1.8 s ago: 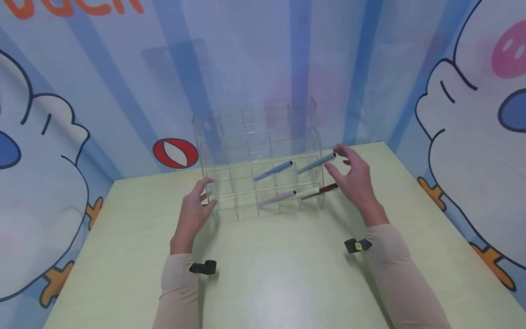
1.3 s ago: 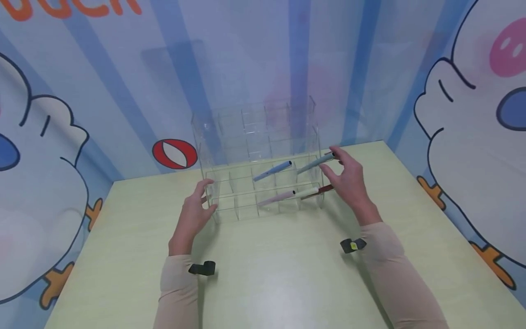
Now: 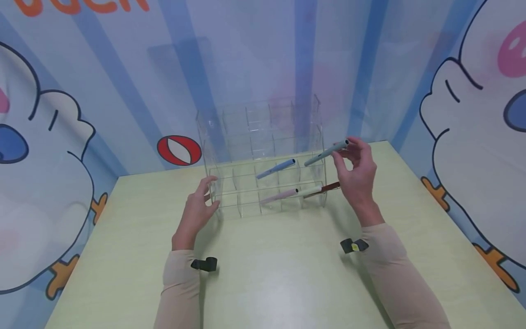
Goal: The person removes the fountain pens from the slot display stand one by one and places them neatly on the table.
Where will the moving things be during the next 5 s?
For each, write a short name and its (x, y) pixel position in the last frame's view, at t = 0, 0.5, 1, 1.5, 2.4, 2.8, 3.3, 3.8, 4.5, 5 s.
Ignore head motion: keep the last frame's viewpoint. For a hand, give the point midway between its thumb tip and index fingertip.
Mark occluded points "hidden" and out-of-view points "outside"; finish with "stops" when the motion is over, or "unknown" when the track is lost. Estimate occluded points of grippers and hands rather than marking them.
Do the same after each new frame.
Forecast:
gray-green fountain pen: (326, 154) (330, 150) (323, 154) (315, 164) (290, 192) (288, 195) (282, 208) (274, 232) (263, 254) (264, 254)
right hand: (333, 148) (336, 146) (330, 150) (321, 154) (293, 170) (288, 172) (278, 183) (267, 204) (259, 226) (261, 227)

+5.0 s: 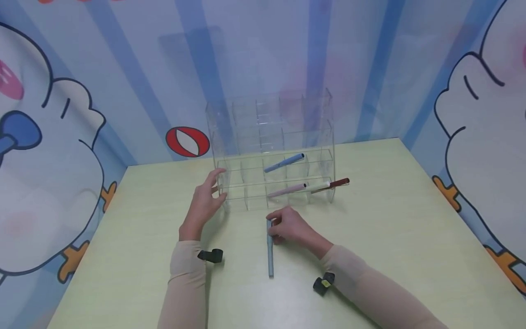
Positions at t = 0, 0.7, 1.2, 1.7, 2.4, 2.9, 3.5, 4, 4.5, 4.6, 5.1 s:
right hand: (267, 221) (268, 222) (269, 222) (270, 222) (270, 222) (269, 221) (269, 209) (281, 186) (294, 169) (295, 166) (297, 156)

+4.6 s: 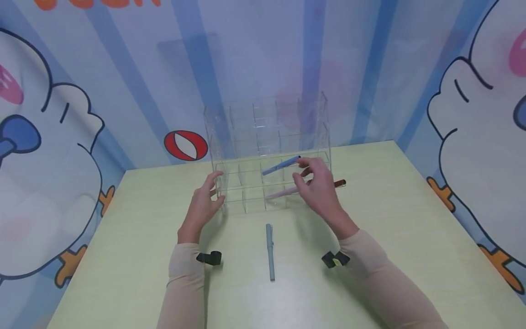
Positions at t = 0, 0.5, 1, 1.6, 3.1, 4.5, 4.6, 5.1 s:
blue fountain pen: (282, 164) (282, 164) (282, 164) (282, 165) (289, 153) (310, 166) (310, 167) (297, 193)
right hand: (292, 167) (294, 158) (289, 158) (286, 159) (297, 147) (316, 151) (316, 151) (297, 169)

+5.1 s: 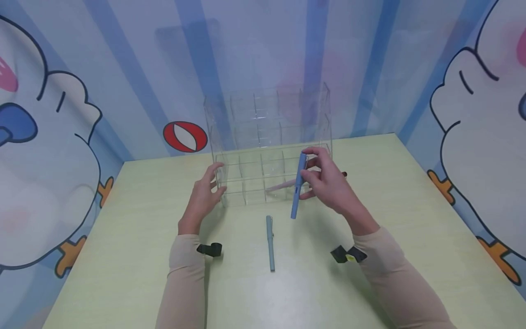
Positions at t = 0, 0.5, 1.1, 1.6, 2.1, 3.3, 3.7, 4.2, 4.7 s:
blue fountain pen: (298, 186) (297, 200) (293, 212) (290, 217) (288, 225) (283, 238) (282, 240) stops
right hand: (299, 162) (292, 175) (286, 186) (281, 191) (279, 199) (276, 214) stops

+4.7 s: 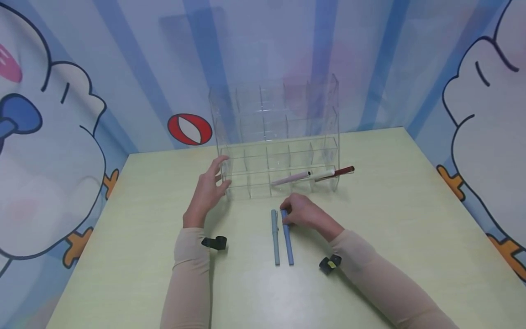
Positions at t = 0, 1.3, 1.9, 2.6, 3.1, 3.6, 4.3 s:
right hand: (279, 212) (279, 208) (286, 191) (305, 165) (332, 150) (330, 162) (330, 169)

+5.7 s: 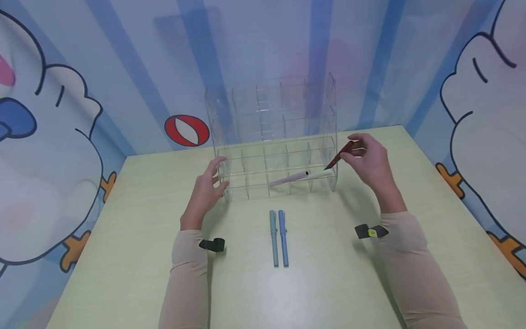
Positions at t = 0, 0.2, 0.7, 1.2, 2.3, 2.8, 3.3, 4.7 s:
dark red fountain pen: (339, 157) (341, 153) (355, 140) (363, 134) (362, 140) (360, 141) (352, 151) (339, 193)
right hand: (338, 148) (342, 142) (359, 129) (366, 122) (368, 123) (365, 124) (354, 130) (329, 170)

